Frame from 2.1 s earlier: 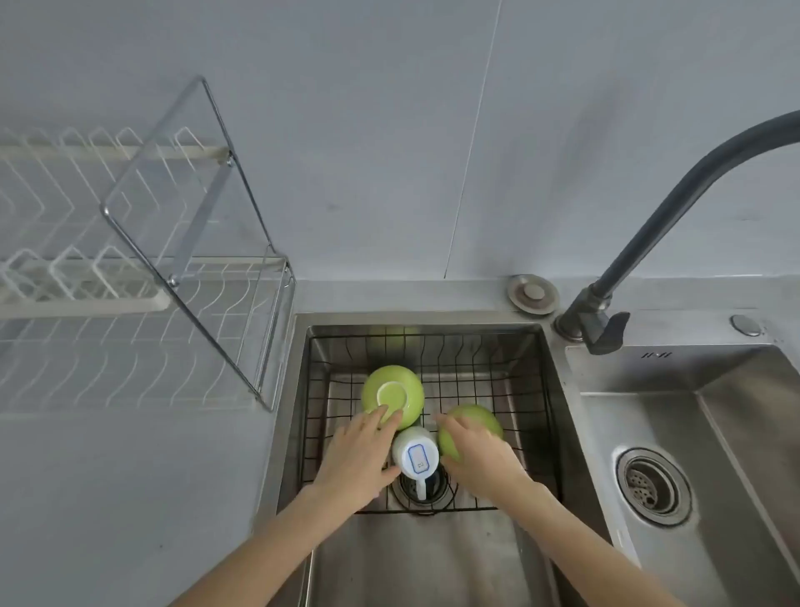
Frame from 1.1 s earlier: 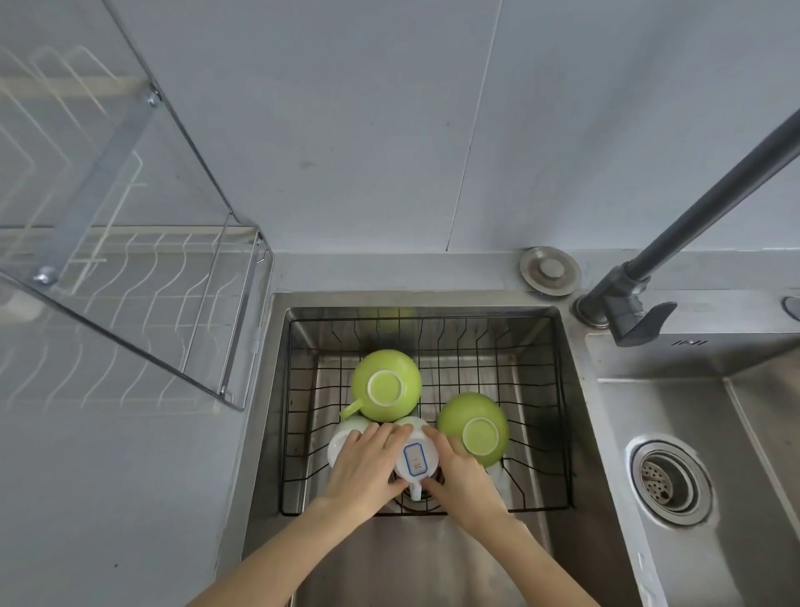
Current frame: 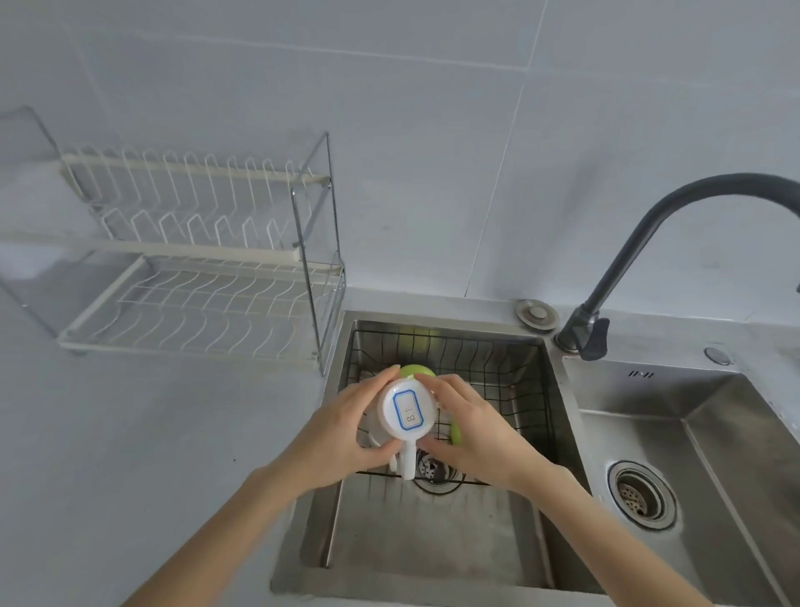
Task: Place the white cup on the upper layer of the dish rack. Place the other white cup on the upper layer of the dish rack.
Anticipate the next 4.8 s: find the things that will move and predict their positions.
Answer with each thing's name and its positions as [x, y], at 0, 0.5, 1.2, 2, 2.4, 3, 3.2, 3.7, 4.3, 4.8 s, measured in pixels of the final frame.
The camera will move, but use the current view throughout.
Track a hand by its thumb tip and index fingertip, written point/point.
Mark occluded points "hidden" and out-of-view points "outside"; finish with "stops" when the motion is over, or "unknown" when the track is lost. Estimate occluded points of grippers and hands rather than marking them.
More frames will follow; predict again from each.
white cup with blue-bordered sticker: [404, 412] [238, 381] [130, 219] [252, 189] [261, 210] [264, 219] stops
left hand: [404, 446]/[403, 365] [232, 419]/[249, 343] [124, 227]/[135, 159] [242, 183]/[256, 157] [247, 204]/[264, 183] [231, 166]/[246, 115] [260, 169]/[273, 111] [385, 266]/[391, 215] [391, 389]/[392, 350] [381, 433]/[384, 400]
right hand: [408, 436]/[406, 366] [237, 417]/[254, 321] [145, 228]/[119, 142] [252, 189]/[251, 147] [258, 211]/[258, 172] [268, 174]/[255, 114] [305, 186]/[300, 116] [418, 300]/[414, 235] [433, 401]/[424, 357] [414, 435]/[404, 401]

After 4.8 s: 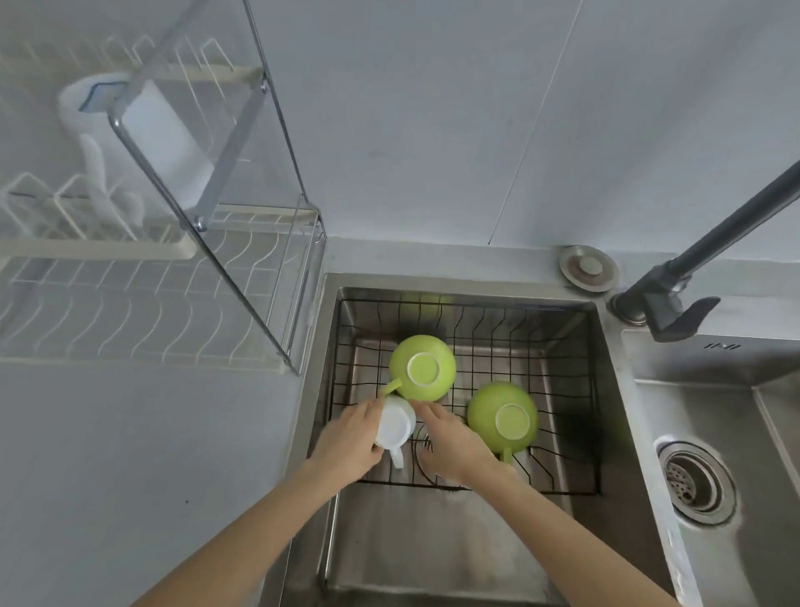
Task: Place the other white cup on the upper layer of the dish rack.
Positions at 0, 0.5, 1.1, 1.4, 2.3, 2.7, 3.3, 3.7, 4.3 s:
plain white cup: [392, 423] [393, 427] [406, 427] [384, 436] outside outside [32, 144] [30, 146] [34, 161]
left hand: [380, 439]/[383, 392] [388, 436]/[387, 390] [411, 462]/[406, 390] [385, 514]/[382, 395] outside outside outside outside outside
right hand: [423, 441]/[409, 392] [400, 438]/[400, 396] [416, 457]/[412, 386] [377, 495]/[344, 385] unknown

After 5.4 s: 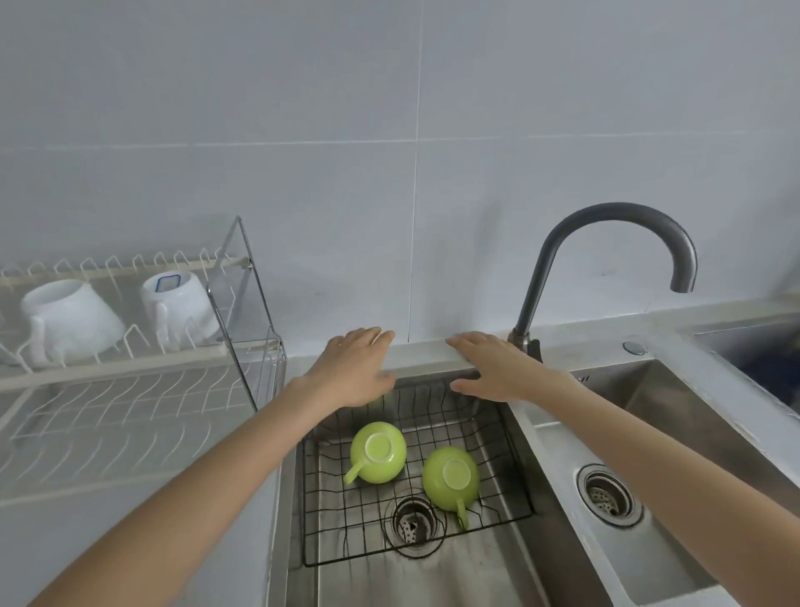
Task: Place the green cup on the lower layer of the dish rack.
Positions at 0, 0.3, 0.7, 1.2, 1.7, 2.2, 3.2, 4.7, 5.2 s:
green cup: [451, 478] [451, 478] [451, 478] [448, 475] [445, 470] [439, 462] [241, 517] [209, 417] [209, 417]
left hand: [398, 369]/[395, 326] [421, 412]/[413, 375] [435, 452]/[420, 429] [448, 475]/[430, 462] [446, 466]/[426, 456] [429, 457]/[410, 444] [217, 566]/[201, 475] [192, 437]/[186, 388] [159, 469]/[157, 419]
right hand: [450, 382]/[447, 336] [463, 421]/[459, 383] [463, 453]/[465, 428] [459, 467]/[463, 449] [455, 459]/[462, 437] [440, 449]/[452, 425] [218, 518]/[267, 457] [192, 415]/[231, 382] [188, 457]/[223, 414]

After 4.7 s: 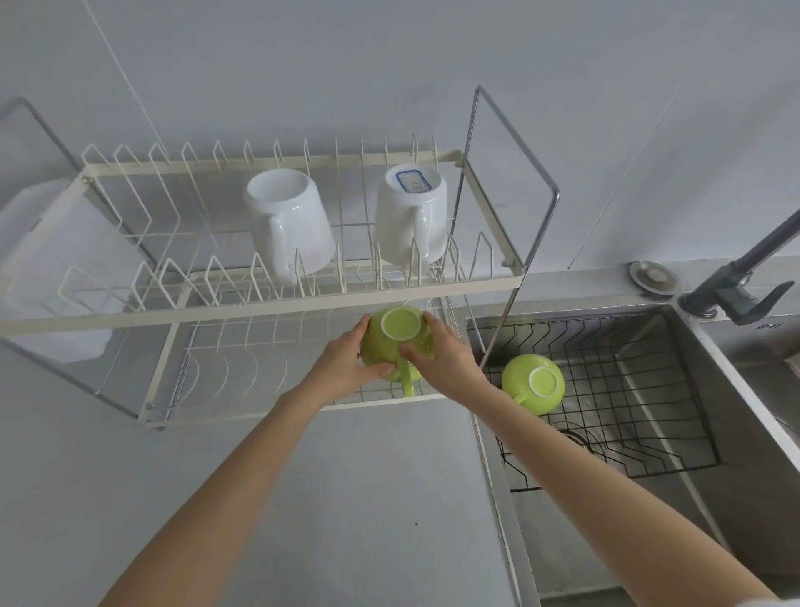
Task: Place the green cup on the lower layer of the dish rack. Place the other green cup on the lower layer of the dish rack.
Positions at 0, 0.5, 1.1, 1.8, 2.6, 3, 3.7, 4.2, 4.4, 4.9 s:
green cup: [532, 384] [532, 384] [532, 384] [532, 384] [535, 383] [544, 386] [589, 421] [541, 466] [489, 465] [354, 443]
left hand: [398, 366]/[371, 310] [390, 402]/[366, 345] [510, 463]/[491, 406] [574, 407]/[548, 375] [540, 374]/[510, 357] [550, 381]/[519, 356] [579, 451]/[556, 394] [536, 511]/[497, 426] [484, 513]/[442, 425] [344, 485]/[306, 402]
right hand: [399, 343]/[423, 307] [429, 394]/[443, 346] [548, 469]/[547, 407] [591, 418]/[584, 376] [552, 388]/[558, 377] [557, 392]/[561, 383] [611, 407]/[605, 389] [569, 444]/[562, 412] [509, 448]/[510, 408] [355, 438]/[382, 382]

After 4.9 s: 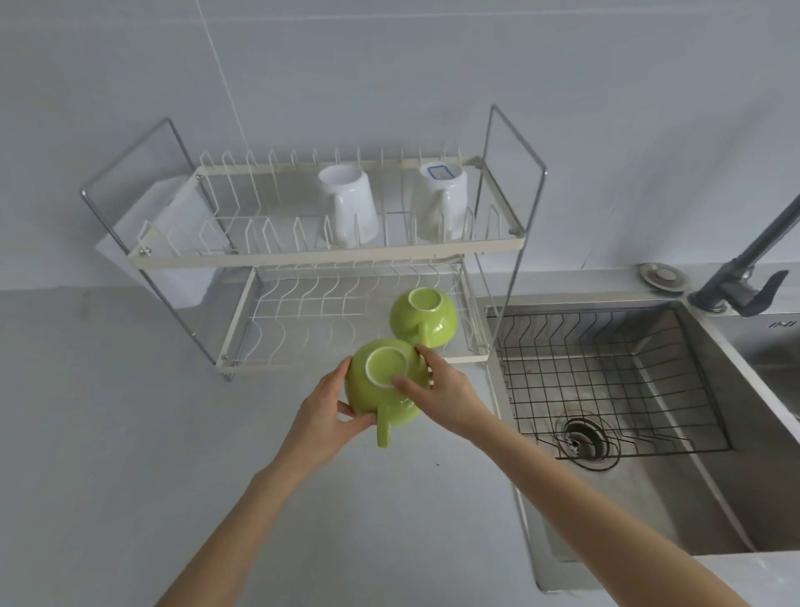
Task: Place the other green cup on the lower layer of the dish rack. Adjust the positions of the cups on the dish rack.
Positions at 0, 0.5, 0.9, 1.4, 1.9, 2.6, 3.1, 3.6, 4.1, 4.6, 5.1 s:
green cup: [386, 382] [339, 328] [331, 322] [329, 320] [337, 319] [365, 319] [365, 318] [354, 320] stops
left hand: [378, 412]/[349, 349] [336, 352]/[311, 305] [326, 339]/[305, 302] [318, 338]/[299, 303] [341, 322]/[320, 288] [370, 323]/[349, 286] [368, 325]/[347, 286] [367, 332]/[350, 291] [369, 343]/[355, 294] [350, 220]/[345, 186] [360, 188]/[343, 151]
right hand: [388, 371]/[411, 336] [340, 314]/[365, 292] [331, 307]/[356, 294] [346, 314]/[359, 292] [405, 327]/[422, 287] [416, 330]/[429, 288] [414, 329]/[428, 286] [418, 334]/[429, 285] [428, 355]/[430, 293] [438, 248]/[437, 197] [433, 187]/[434, 142]

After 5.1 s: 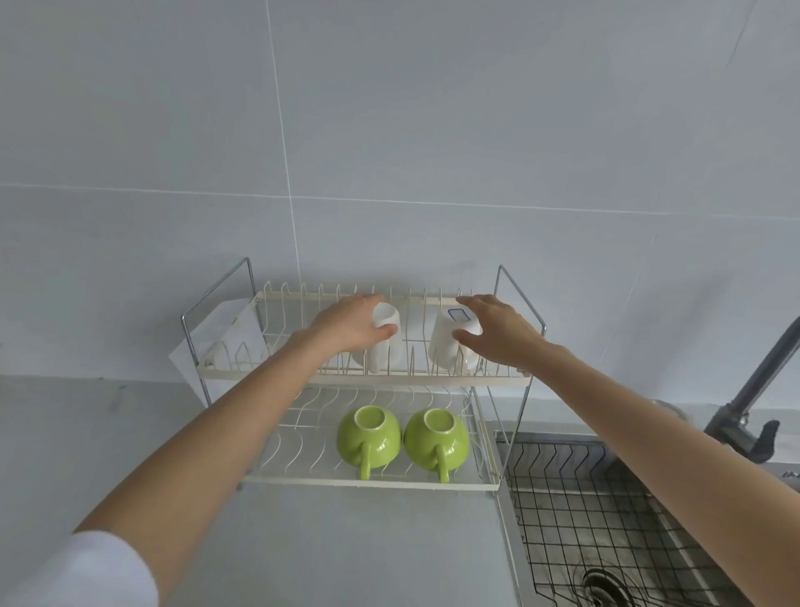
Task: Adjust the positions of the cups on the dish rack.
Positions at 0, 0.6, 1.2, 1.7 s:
plain white cup: [379, 335] [405, 334] stops
left hand: [394, 325]/[382, 294] [412, 325]/[408, 301] [418, 328]/[411, 304] [419, 305]/[404, 279]

